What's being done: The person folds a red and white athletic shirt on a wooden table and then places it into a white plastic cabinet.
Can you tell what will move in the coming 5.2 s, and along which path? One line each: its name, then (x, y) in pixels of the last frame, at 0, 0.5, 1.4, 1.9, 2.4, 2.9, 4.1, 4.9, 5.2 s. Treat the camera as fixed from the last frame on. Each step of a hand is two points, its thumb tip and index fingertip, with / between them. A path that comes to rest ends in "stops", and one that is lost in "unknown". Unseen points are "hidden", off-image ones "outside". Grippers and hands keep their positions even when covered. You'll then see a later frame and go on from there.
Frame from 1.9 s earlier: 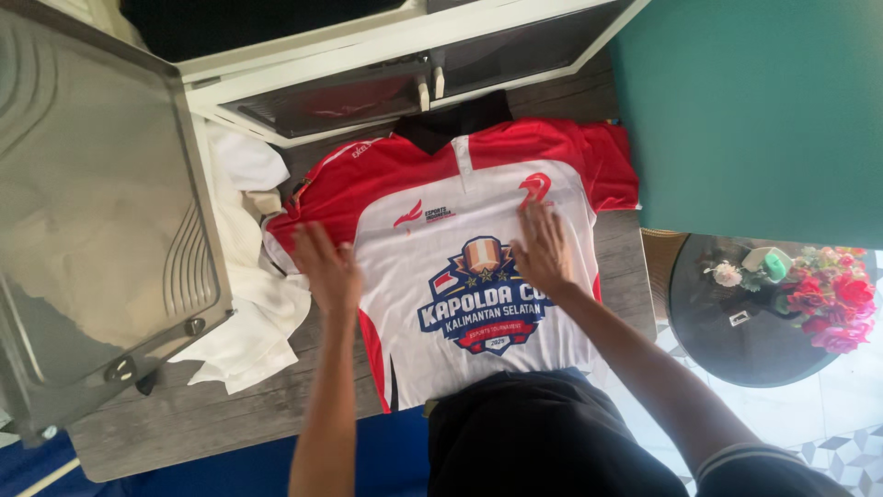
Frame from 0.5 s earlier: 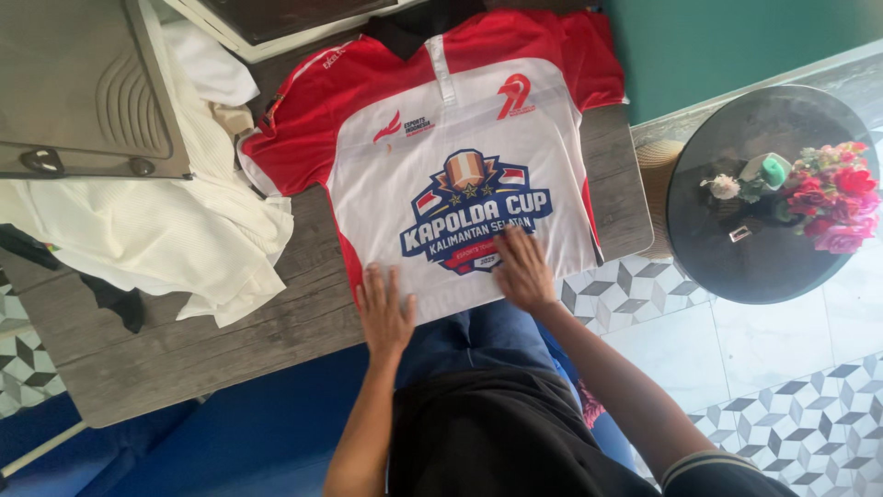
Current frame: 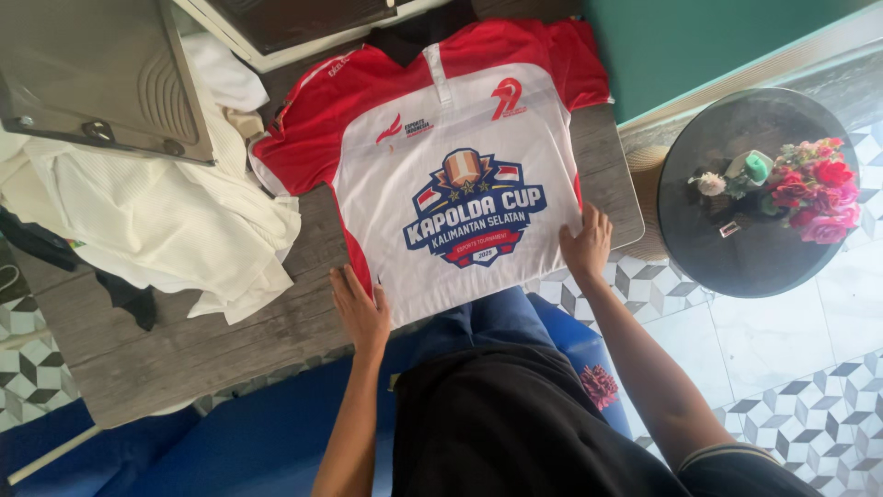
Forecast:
red and white athletic shirt: (455, 168) (442, 180) (435, 180) (398, 180) (388, 177) (368, 195) (521, 199) (440, 113) (441, 123)
left hand: (378, 286)/(346, 267) (418, 283)/(396, 264) (459, 268)/(450, 270) (442, 189)/(418, 171) (396, 185)/(400, 189) (412, 170)/(385, 144) (477, 217)/(483, 212) (300, 45)/(280, 41) (359, 138)/(334, 132)
right hand: (565, 230)/(587, 205) (514, 248)/(519, 226) (533, 191)/(523, 198) (425, 212)/(432, 187) (457, 83)/(488, 51) (409, 166)/(408, 160) (614, 168)/(614, 157) outside (532, 184)/(528, 182)

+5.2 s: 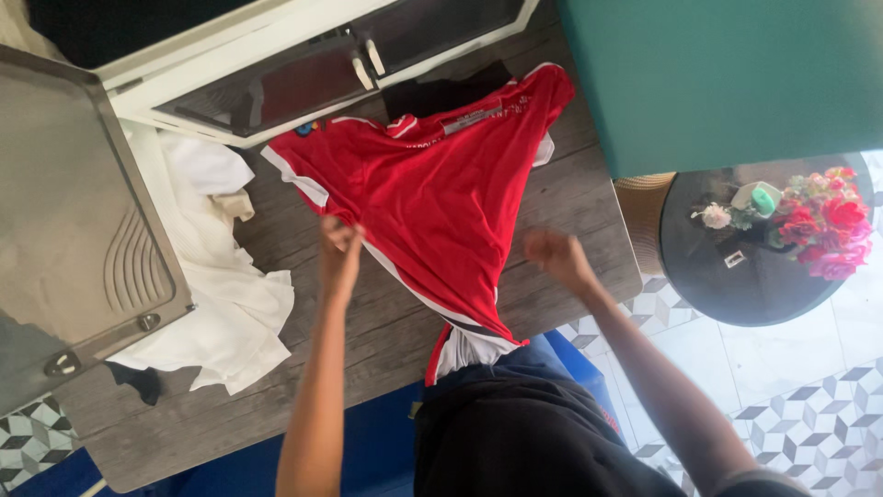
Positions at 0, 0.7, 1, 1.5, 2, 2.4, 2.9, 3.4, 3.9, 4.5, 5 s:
red and white athletic shirt: (439, 204) (442, 246) (443, 262) (435, 271) (434, 283) (445, 271) (455, 281) (454, 279) (450, 280) (485, 247) (483, 242)
left hand: (359, 231)/(335, 221) (472, 359)/(476, 370) (423, 373)/(435, 360) (462, 406)/(454, 389) (451, 395)/(456, 375) (423, 376)/(430, 379) (408, 401)/(384, 382) (413, 383)/(409, 351) (409, 364)/(401, 339) (399, 196)/(376, 168) (382, 200)/(350, 173)
right hand: (534, 255)/(530, 252) (476, 410)/(480, 406) (502, 367)/(503, 355) (470, 385)/(469, 382) (483, 384)/(467, 377) (542, 362)/(537, 355) (574, 366)/(593, 355) (541, 365)/(538, 351) (552, 346)/(549, 331) (575, 222)/(565, 186) (596, 204)/(599, 185)

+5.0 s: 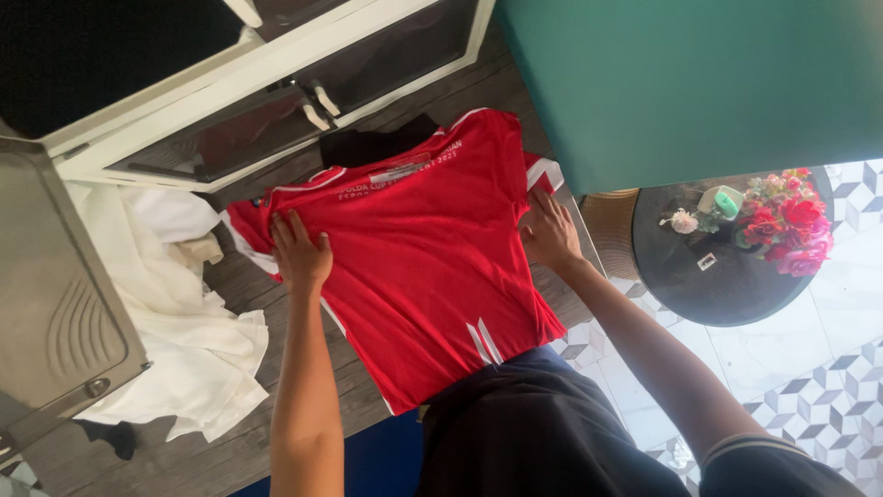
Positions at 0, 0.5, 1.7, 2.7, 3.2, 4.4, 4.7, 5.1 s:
red and white athletic shirt: (421, 269) (411, 259) (403, 269) stops
left hand: (321, 233)/(286, 210) (350, 235)/(314, 213) (321, 339)/(277, 340) (338, 355)/(301, 341) (316, 280)/(292, 264) (294, 279)/(266, 257) (321, 279)/(289, 257) (349, 330)/(324, 306)
right hand: (530, 223)/(531, 205) (490, 260)/(489, 228) (478, 282)/(476, 251) (511, 297)/(518, 268) (496, 281)/(505, 257) (438, 193)/(441, 156) (415, 249)/(412, 213) (451, 285)/(453, 252)

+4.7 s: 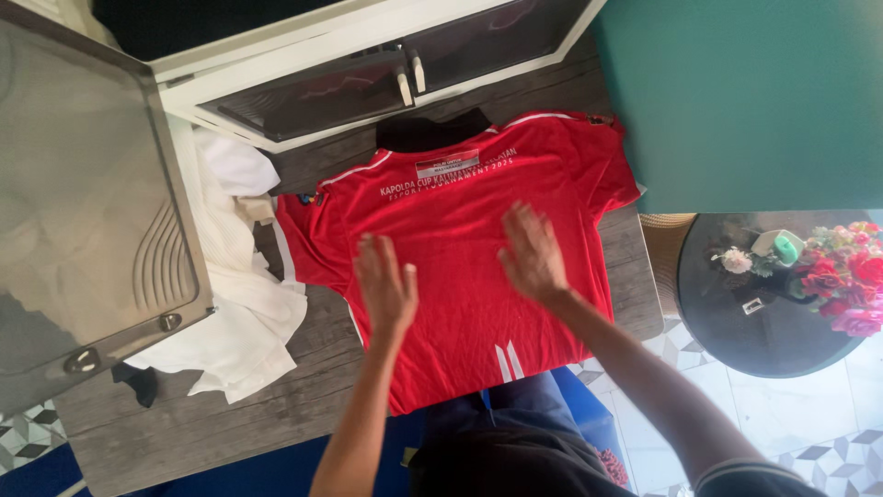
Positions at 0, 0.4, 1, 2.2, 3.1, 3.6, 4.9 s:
red and white athletic shirt: (466, 262) (466, 262) (466, 262) (494, 278) (487, 279) (497, 279) (500, 274)
left hand: (409, 265)/(381, 237) (421, 320)/(401, 292) (429, 327)/(411, 300) (602, 230)/(600, 238) (608, 240)/(605, 239) (638, 236)/(636, 239) (594, 245)/(568, 223)
right hand: (504, 251)/(510, 215) (533, 293)/(542, 261) (605, 284)/(614, 271) (638, 242)/(642, 234) (638, 209)/(630, 211) (634, 161)/(633, 157) (613, 161)/(610, 152)

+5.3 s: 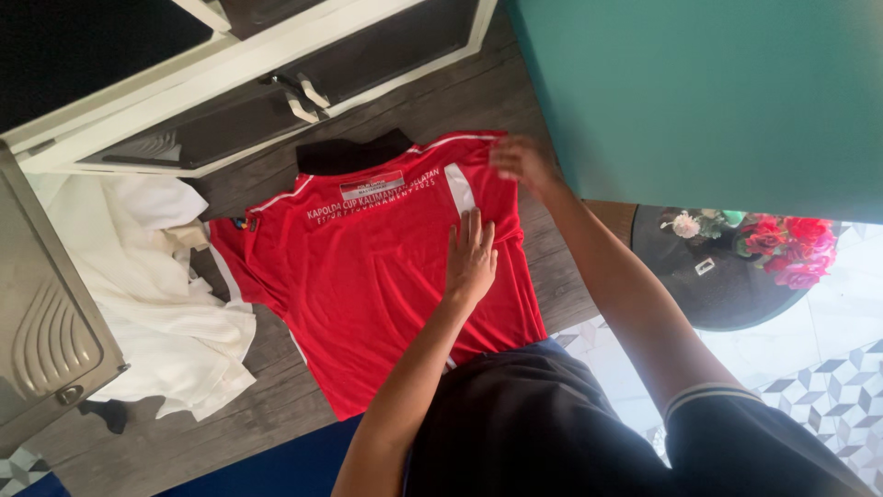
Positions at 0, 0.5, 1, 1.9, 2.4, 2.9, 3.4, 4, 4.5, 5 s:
red and white athletic shirt: (400, 273) (391, 273) (391, 273) (375, 271) (394, 271) (360, 284) (388, 269) (378, 279) (389, 266) (391, 270)
left hand: (495, 249)/(488, 220) (470, 205)/(486, 172) (345, 290)/(331, 262) (234, 279)/(209, 260) (226, 273)/(200, 274) (255, 277)/(234, 259) (254, 258)/(224, 244) (296, 228)/(275, 197) (305, 188)/(286, 152) (272, 261)/(244, 234)
right hand: (507, 150)/(498, 146) (519, 234)/(509, 231) (437, 290)/(432, 256) (390, 316)/(389, 279) (349, 316)/(348, 290) (329, 268)/(329, 261) (315, 268)/(330, 250) (376, 197)/(384, 164) (375, 171)/(384, 136) (462, 203)/(487, 169)

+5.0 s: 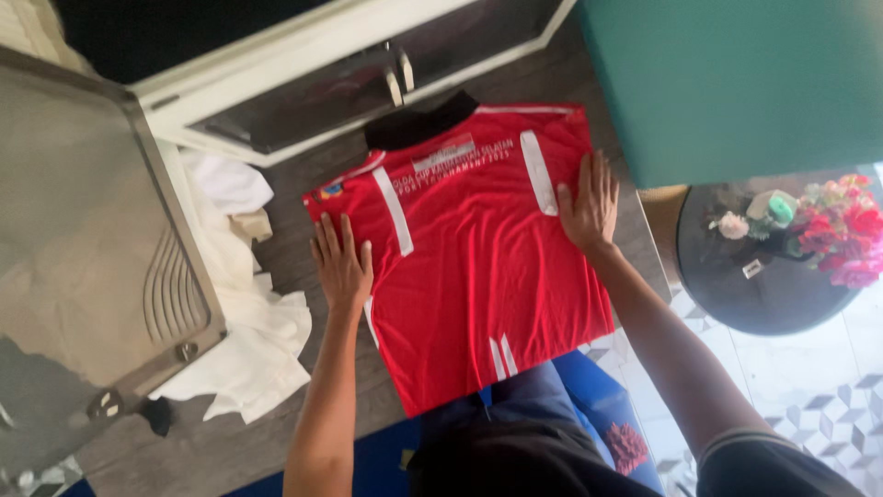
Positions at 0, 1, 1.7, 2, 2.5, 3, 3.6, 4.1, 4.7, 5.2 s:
red and white athletic shirt: (469, 255) (469, 255) (474, 266) (482, 264) (481, 257) (494, 258) (477, 269) (469, 280) (486, 278) (474, 274)
left hand: (368, 241)/(342, 214) (447, 355)/(430, 325) (515, 341)/(506, 326) (605, 326)/(590, 328) (636, 302)/(613, 297) (632, 305)/(624, 305) (596, 324)/(583, 324) (593, 330)/(583, 337) (603, 333)/(588, 339) (575, 332)/(574, 331)
right hand: (558, 186)/(584, 152) (532, 321)/(544, 288) (616, 301)/(627, 282) (619, 234)/(626, 224) (593, 179)/(599, 176) (592, 176)/(592, 162) (591, 256)/(586, 250) (626, 371)/(631, 353) (626, 386)/(632, 379) (606, 388)/(614, 380)

